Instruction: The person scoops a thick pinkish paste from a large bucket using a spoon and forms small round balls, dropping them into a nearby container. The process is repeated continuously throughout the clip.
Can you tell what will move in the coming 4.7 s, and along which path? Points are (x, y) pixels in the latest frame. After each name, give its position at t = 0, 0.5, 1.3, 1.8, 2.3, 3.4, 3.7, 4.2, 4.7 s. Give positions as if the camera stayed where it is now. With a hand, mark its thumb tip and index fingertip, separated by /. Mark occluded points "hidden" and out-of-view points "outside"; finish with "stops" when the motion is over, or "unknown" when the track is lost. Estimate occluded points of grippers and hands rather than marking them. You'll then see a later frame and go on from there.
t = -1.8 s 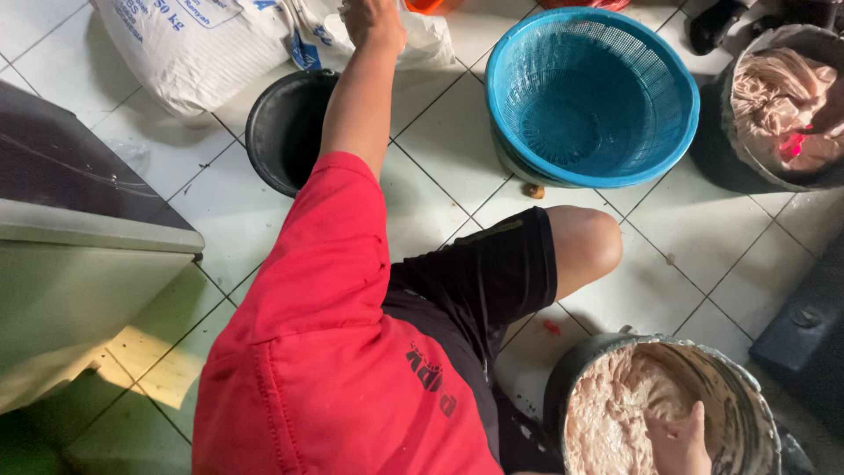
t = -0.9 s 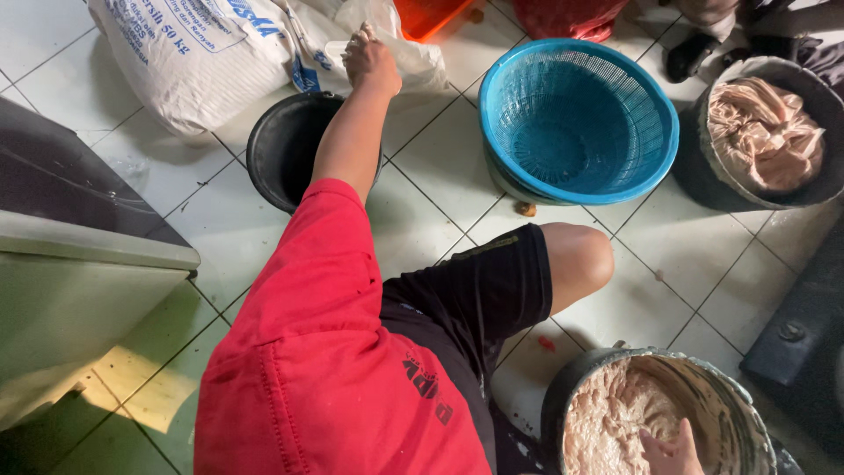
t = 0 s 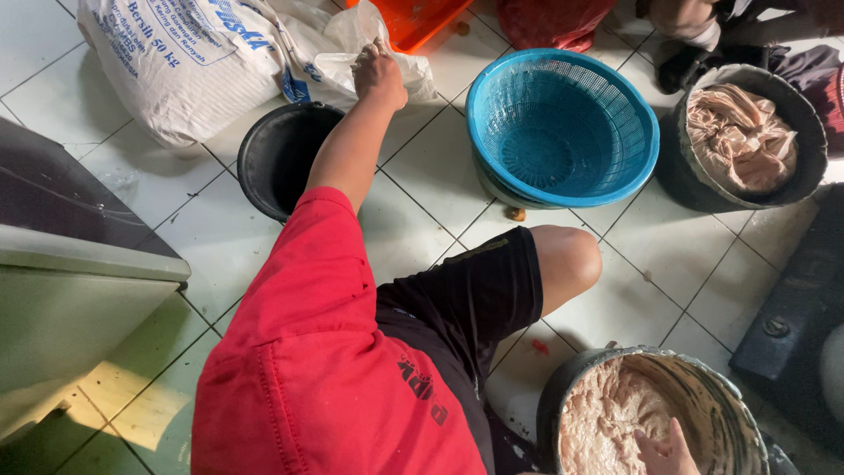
left hand: (395, 92)/(376, 60) (431, 104)/(418, 46) (692, 359)/(718, 339) (630, 378)/(639, 369) (628, 363)/(631, 360) (623, 369)/(620, 354) (628, 380)/(632, 363) (621, 359)/(625, 356) (623, 364)/(625, 360)
right hand: (628, 421)/(682, 412) (630, 422)/(676, 414) (633, 463)/(671, 452) (643, 469)/(680, 458) (645, 464)/(685, 457) outside outside outside outside

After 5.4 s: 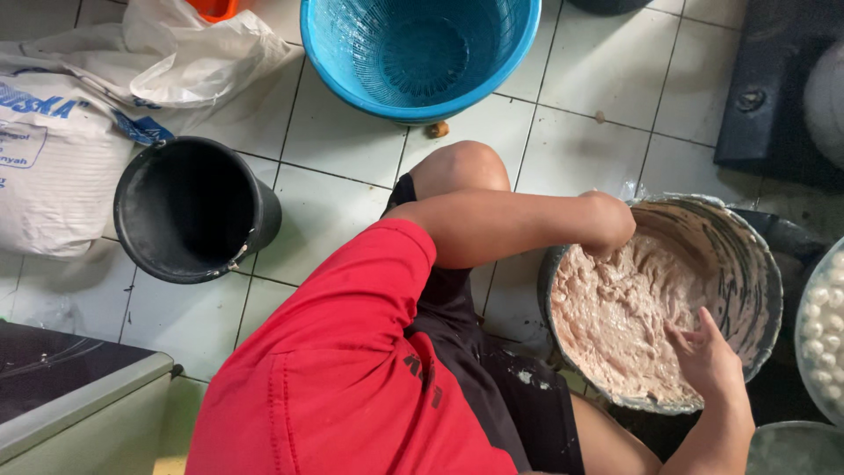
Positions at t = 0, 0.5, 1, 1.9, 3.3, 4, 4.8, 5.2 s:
left hand: (587, 244)/(594, 245) (588, 245)/(596, 245) (592, 252)/(596, 247) (601, 260)/(603, 241) (596, 257)/(598, 242) (562, 242)/(581, 215) (588, 242)/(604, 217) (604, 259)/(619, 238)
right hand: (665, 328)/(710, 308) (664, 328)/(707, 306) (662, 331)/(701, 308) (660, 330)/(695, 308) (659, 331)/(696, 307) (783, 408)/(817, 410) (569, 467)/(570, 470) (509, 460)/(515, 472)

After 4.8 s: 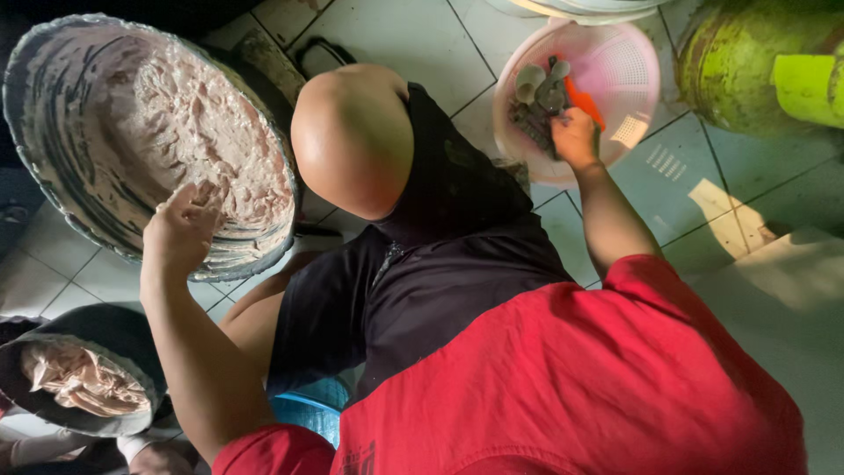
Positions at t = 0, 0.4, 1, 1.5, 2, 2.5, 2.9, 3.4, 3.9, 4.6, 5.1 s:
large dark bucket of pink paste: (156, 148) (156, 148) (156, 148) (253, 103) (257, 89) stops
small round spoon with wrapped handle: hidden hidden (557, 266) (426, 51) (397, 46) outside outside outside outside outside outside
left hand: (216, 206)/(191, 183) (243, 168)/(223, 145) (272, 134)/(257, 123) (192, 151)/(176, 151) (198, 153)/(186, 149) (212, 122)/(177, 103) (293, 90)/(257, 79) (317, 67)/(295, 75) (361, 61)/(343, 63) (358, 69)/(340, 70) (374, 39)/(369, 64)
right hand: (553, 115)/(560, 111) (544, 190)/(561, 179) (547, 261)/(567, 256) (406, 72)/(422, 73) (398, 77)/(409, 64) outside outside outside outside outside outside

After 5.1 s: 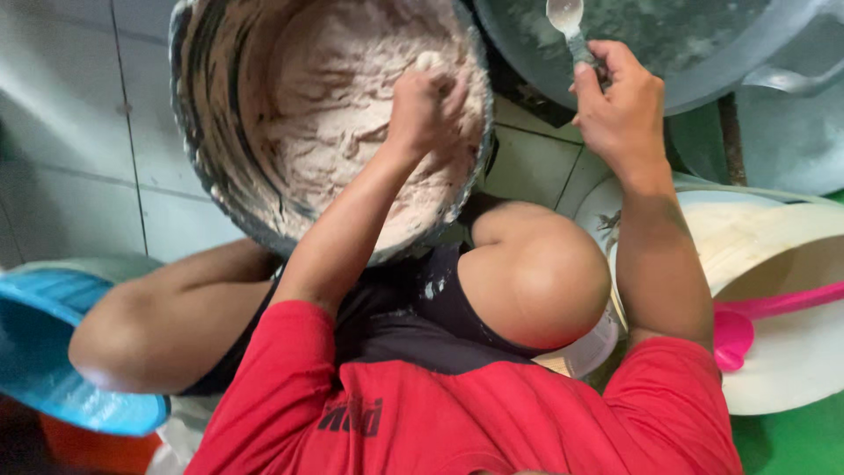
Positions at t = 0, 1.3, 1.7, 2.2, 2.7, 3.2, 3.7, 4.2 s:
small round spoon with wrapped handle: (572, 29) (483, 82) (483, 85) (540, 29) (473, 95) (483, 96) (485, 90) (583, 6)
left hand: (461, 82)/(445, 103) (470, 86)/(468, 84) (468, 87)/(463, 80) (426, 67)/(410, 93) (463, 82)/(458, 78) (467, 85)/(463, 79) (474, 89)/(469, 79) (448, 86)/(440, 105)
right hand: (578, 67)/(581, 49) (517, 112)/(501, 85) (513, 114)/(501, 87) (571, 47)/(574, 21) (501, 122)/(487, 94) (516, 124)/(500, 96) (515, 117)/(502, 87) (590, 43)/(592, 1)

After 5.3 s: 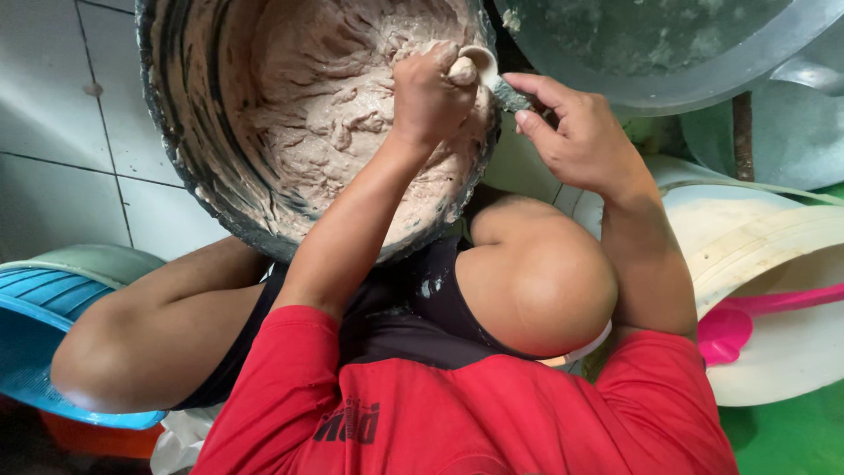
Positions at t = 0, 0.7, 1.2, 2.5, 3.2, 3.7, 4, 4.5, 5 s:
small round spoon with wrapped handle: (492, 78) (496, 79) (538, 40) outside (553, 19) (543, 24) (500, 74) (523, 47) (559, 16)
left hand: (472, 66)/(467, 64) (487, 75)/(475, 66) (478, 62)/(462, 71) (456, 47)/(450, 81) (484, 51)/(474, 63) (489, 58)/(482, 58) (491, 72)/(489, 60) (477, 56)/(464, 70) (482, 57)/(475, 67)
right hand: (520, 114)/(510, 77) (527, 115)/(511, 79) (567, 78)/(561, 41) (609, 34)/outside (566, 64)/(563, 26) (566, 70)/(560, 28) (531, 106)/(514, 78) (560, 80)/(549, 46) (568, 68)/(564, 25)

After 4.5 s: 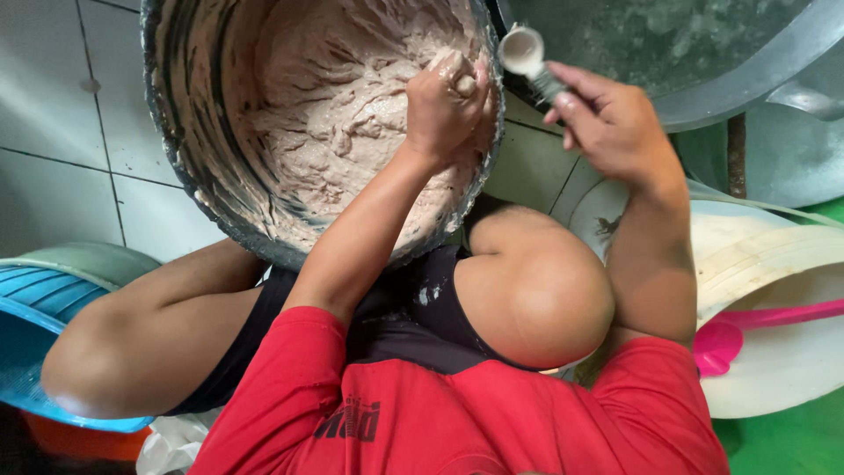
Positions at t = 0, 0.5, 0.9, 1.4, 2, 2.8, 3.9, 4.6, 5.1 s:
small round spoon with wrapped handle: (530, 63) (568, 36) (509, 87) (513, 80) (554, 43) (512, 89) (536, 67) (528, 73) (544, 54)
left hand: (484, 69)/(471, 82) (489, 71)/(482, 80) (498, 81)/(493, 77) (488, 79)/(476, 70) (485, 59)/(469, 65) (499, 80)/(488, 75) (488, 66)/(475, 82) (492, 74)/(484, 75) (499, 77)/(489, 80)
right hand: (565, 98)/(555, 64) (575, 87)/(572, 45) (546, 114)/(527, 89) (546, 110)/(529, 87) (579, 84)/(583, 65) (540, 124)/(532, 96) (570, 102)/(565, 65) (558, 111)/(554, 70) (573, 95)/(574, 51)

